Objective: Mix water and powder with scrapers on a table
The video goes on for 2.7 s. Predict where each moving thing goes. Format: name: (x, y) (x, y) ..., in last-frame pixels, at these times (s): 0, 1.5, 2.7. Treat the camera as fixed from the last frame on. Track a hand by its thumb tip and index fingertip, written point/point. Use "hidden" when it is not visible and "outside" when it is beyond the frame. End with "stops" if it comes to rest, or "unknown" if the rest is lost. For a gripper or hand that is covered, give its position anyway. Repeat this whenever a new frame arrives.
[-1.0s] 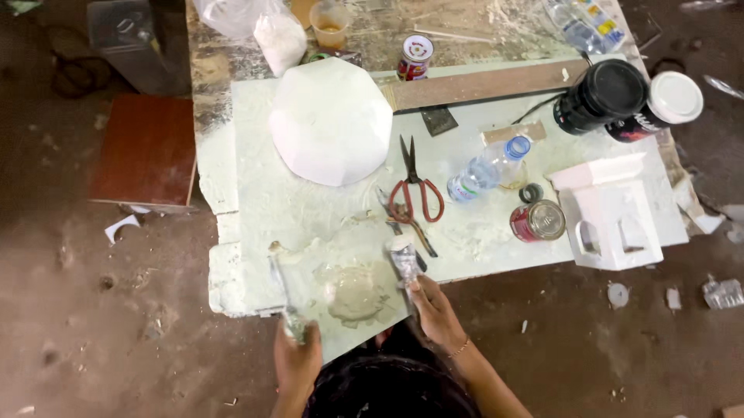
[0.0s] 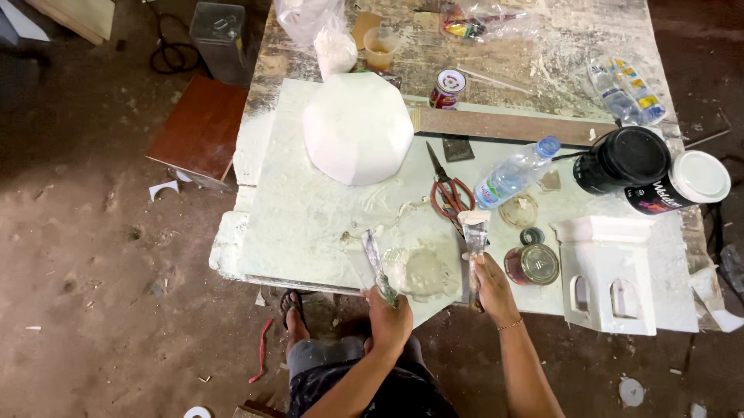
narrow metal scraper: (378, 267) (210, 136) (395, 289)
wide putty scraper with dark handle: (474, 246) (370, 133) (412, 307)
white faceted dome: (357, 128) (288, 142) (285, 225)
left hand: (399, 294)/(392, 283) (241, 144)/(237, 154) (390, 305)/(393, 279)
right hand: (477, 258)/(461, 258) (346, 139)/(355, 139) (408, 334)/(391, 345)

